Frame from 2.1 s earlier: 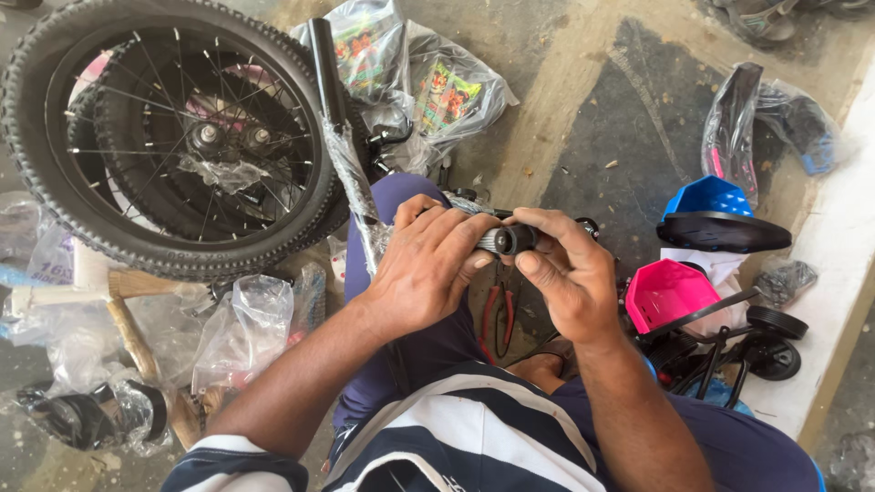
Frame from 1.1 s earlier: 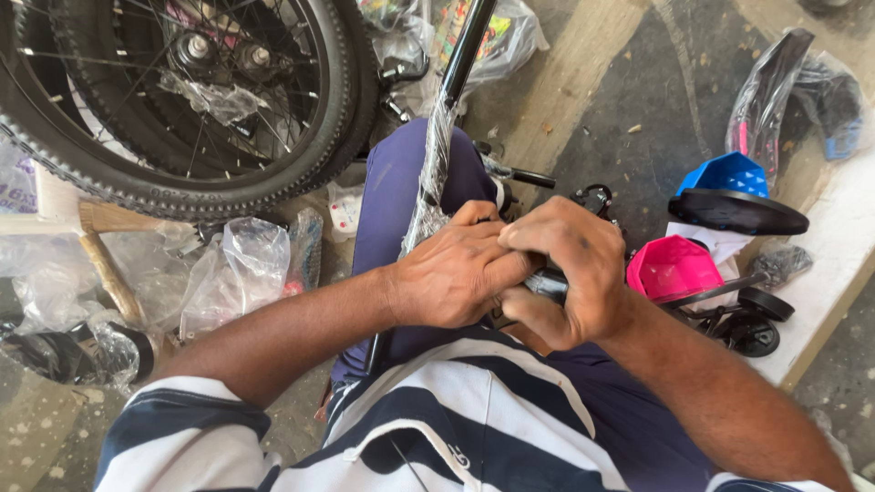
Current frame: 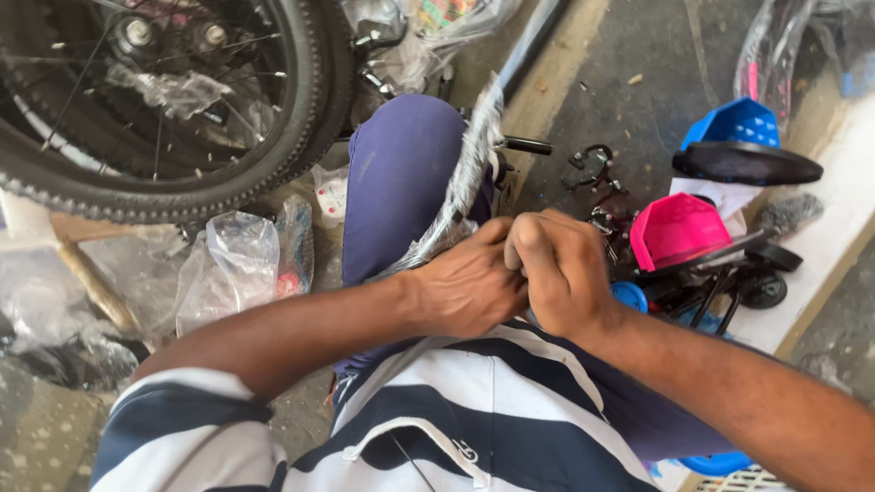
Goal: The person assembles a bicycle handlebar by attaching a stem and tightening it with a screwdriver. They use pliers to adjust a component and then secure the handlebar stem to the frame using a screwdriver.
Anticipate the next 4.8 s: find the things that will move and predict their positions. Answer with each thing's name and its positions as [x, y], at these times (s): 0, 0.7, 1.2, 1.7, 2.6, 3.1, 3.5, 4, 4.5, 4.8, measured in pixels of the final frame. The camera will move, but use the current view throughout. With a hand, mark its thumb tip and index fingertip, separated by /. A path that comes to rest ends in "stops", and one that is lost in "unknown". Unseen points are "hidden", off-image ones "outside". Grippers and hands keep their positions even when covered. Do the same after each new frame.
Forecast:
plastic-wrapped black handlebar with stem: [446, 230] [430, 222] [425, 223] [426, 218] [430, 220] [469, 261] [457, 255] [446, 220] stops
black plastic stem sleeve: [550, 280] [541, 285] [555, 273] [574, 287] [566, 297] [506, 298] [535, 270] [597, 275] [582, 272] [578, 267]
left hand: [518, 304]/[523, 292] [551, 322]/[536, 266] [553, 314]/[538, 256] [529, 291]/[552, 254] [524, 306]/[551, 262] [519, 360]/[545, 357] [531, 337]/[555, 326] [540, 298]/[564, 256] [540, 297]/[565, 248] [540, 287]/[558, 250]
right hand: [525, 222]/[525, 258] [551, 176]/[553, 195] [563, 288]/[559, 251] [552, 305]/[584, 275] [548, 348]/[610, 235] [488, 224]/[500, 233] [567, 258]/[527, 251] [609, 289]/[603, 255] [557, 309]/[587, 247] [536, 292]/[588, 243]

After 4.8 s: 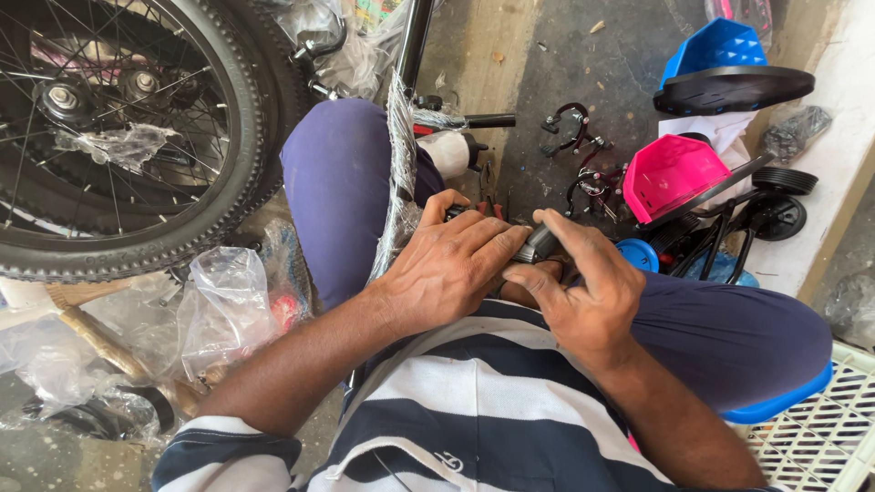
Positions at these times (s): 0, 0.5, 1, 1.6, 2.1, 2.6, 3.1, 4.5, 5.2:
plastic-wrapped black handlebar with stem: [401, 216] [402, 219] [406, 219] [411, 222] [415, 225] [414, 222] [411, 218] [297, 176] [307, 203]
black plastic stem sleeve: [544, 242] [546, 251] [545, 272] [543, 274] [539, 273] [537, 266] [536, 260] [462, 165] [466, 178]
red-handled pliers: hidden hidden hidden hidden hidden hidden hidden [513, 153] [718, 195]
left hand: [511, 269]/[523, 226] [516, 273]/[537, 225] [504, 269]/[536, 232] [505, 279]/[532, 255] [510, 288]/[528, 261] [511, 285]/[532, 249] [524, 281]/[533, 233] [461, 198]/[447, 134] [467, 211]/[450, 149]
right hand: [506, 275]/[549, 215] [641, 177]/[542, 176] [641, 231]/[515, 225] [637, 245]/[540, 251] [573, 216]/[538, 250] [528, 211]/[509, 238] [535, 179]/[506, 206] [510, 200]/[502, 176] [603, 243]/[626, 203]

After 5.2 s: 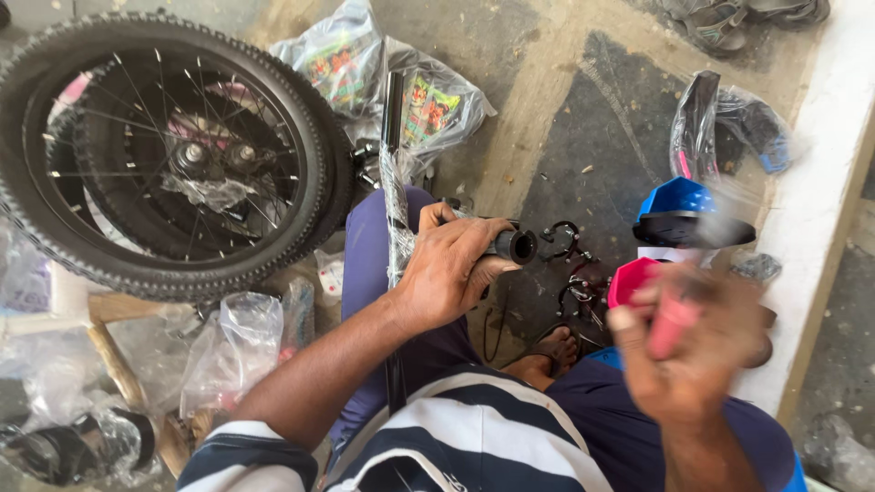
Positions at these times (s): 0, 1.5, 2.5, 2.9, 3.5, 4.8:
black plastic stem sleeve: [517, 246] [508, 252] [500, 254] [497, 255] [504, 250] [508, 233]
red-handled pliers: [690, 280] [724, 283] [555, 281] [625, 243] [535, 215] [529, 186]
left hand: [515, 269]/[509, 225] [508, 277]/[504, 233] [485, 269]/[498, 209] [483, 276]/[497, 220] [486, 278]/[495, 225] [501, 266]/[492, 214]
right hand: [610, 310]/[627, 280] [605, 307]/[626, 279] [573, 315]/[592, 291] [532, 286]/[556, 238] [485, 257]/[521, 207] [513, 245]/[534, 185]

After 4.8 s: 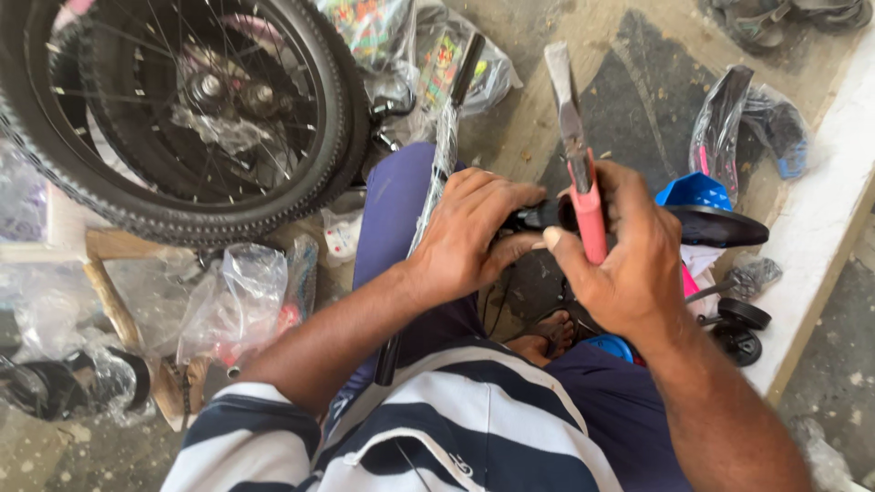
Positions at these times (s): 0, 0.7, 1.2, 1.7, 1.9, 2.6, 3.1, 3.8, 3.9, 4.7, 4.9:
plastic-wrapped black handlebar with stem: [429, 216] [439, 160] [474, 152] [475, 145] [474, 142] [461, 152] [455, 156] [448, 160] [450, 156] [440, 165] [439, 166]
black plastic stem sleeve: [550, 215] [465, 205] [469, 189] [461, 179] [453, 178] [473, 187] [473, 191] [473, 197] [472, 192] [476, 200] [468, 201]
red-handled pliers: [580, 167] [499, 164] [506, 142] [494, 137] [484, 136] [502, 140] [565, 207] [567, 203] [661, 197] [643, 245] [564, 241]
left hand: [536, 248]/[535, 193] [506, 228]/[476, 162] [483, 217]/[494, 160] [472, 210]/[476, 162] [467, 210]/[468, 160] [485, 204]/[480, 153] [486, 210]/[487, 155] [484, 222]/[478, 160] [482, 220]/[481, 168] [475, 239]/[484, 160] [471, 237]/[479, 161]
right hand: [553, 228]/[586, 166] [467, 235]/[482, 180] [459, 217]/[481, 167] [455, 212]/[482, 154] [452, 214]/[476, 156] [489, 217]/[487, 152] [567, 231]/[590, 161] [566, 226]/[596, 167] [598, 208]/[658, 155] [636, 221]/[657, 192] [583, 238]/[577, 220]

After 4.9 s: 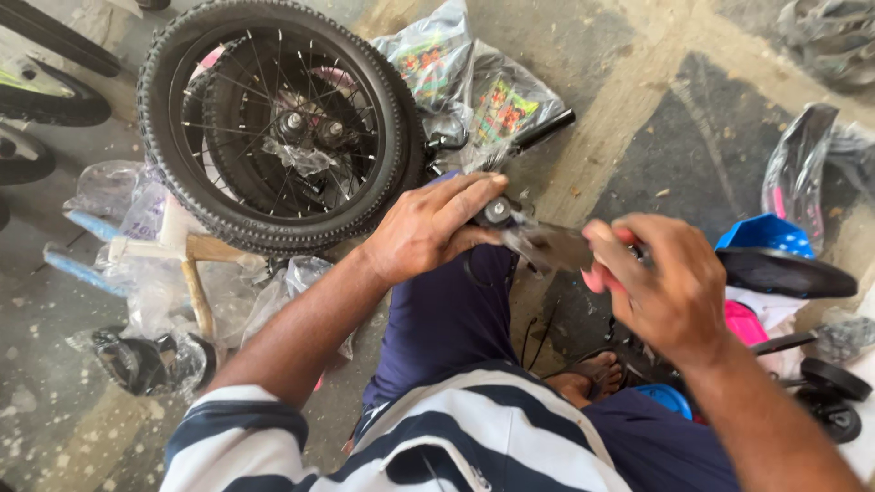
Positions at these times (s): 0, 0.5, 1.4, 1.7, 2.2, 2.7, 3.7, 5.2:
plastic-wrapped black handlebar with stem: [468, 180] [461, 180] [462, 188] [462, 186] [463, 182] [463, 185] [477, 206] [501, 239]
black plastic stem sleeve: [492, 212] [492, 219] [488, 220] [486, 217] [487, 216] [485, 216] [479, 260] [509, 302]
red-handled pliers: [581, 254] [580, 248] [557, 255] [557, 261] [550, 256] [549, 256] [542, 307] hidden
left hand: [496, 246]/[501, 176] [492, 255]/[502, 184] [484, 263]/[497, 188] [483, 255]/[498, 186] [482, 253]/[498, 186] [485, 252]/[495, 186] [469, 282]/[480, 196] [494, 316]/[508, 260]
right hand: [605, 255]/[589, 230] [590, 246]/[583, 218] [571, 261]/[567, 236] [571, 263]/[565, 238] [569, 261]/[559, 236] [566, 265]/[557, 233] [531, 329]/[550, 305] [512, 287]/[504, 263]

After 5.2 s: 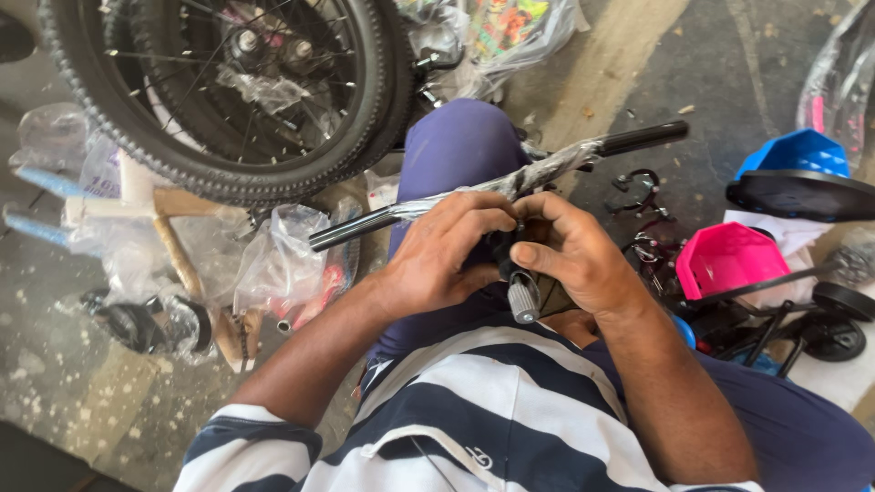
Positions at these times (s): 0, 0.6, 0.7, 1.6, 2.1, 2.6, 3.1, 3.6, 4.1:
plastic-wrapped black handlebar with stem: [500, 191] [497, 199] [492, 194] [489, 193] [495, 200] [497, 204] [488, 198] [522, 215] [631, 193]
black plastic stem sleeve: [513, 265] [511, 267] [508, 264] [512, 260] [513, 281] [505, 282] [511, 266] [570, 258] [703, 230]
left hand: [496, 280]/[511, 221] [490, 278]/[486, 227] [491, 281]/[485, 228] [496, 275]/[500, 224] [487, 287]/[485, 170] [477, 285]/[489, 189] [489, 275]/[500, 209] [543, 233]/[519, 131] [663, 203]/[668, 181]
right hand: [516, 248]/[505, 216] [514, 245]/[503, 216] [513, 244]/[504, 214] [519, 253]/[513, 231] [516, 271]/[516, 226] [507, 267]/[509, 227] [525, 237]/[503, 217] [547, 274]/[569, 230] [668, 224]/[668, 209]

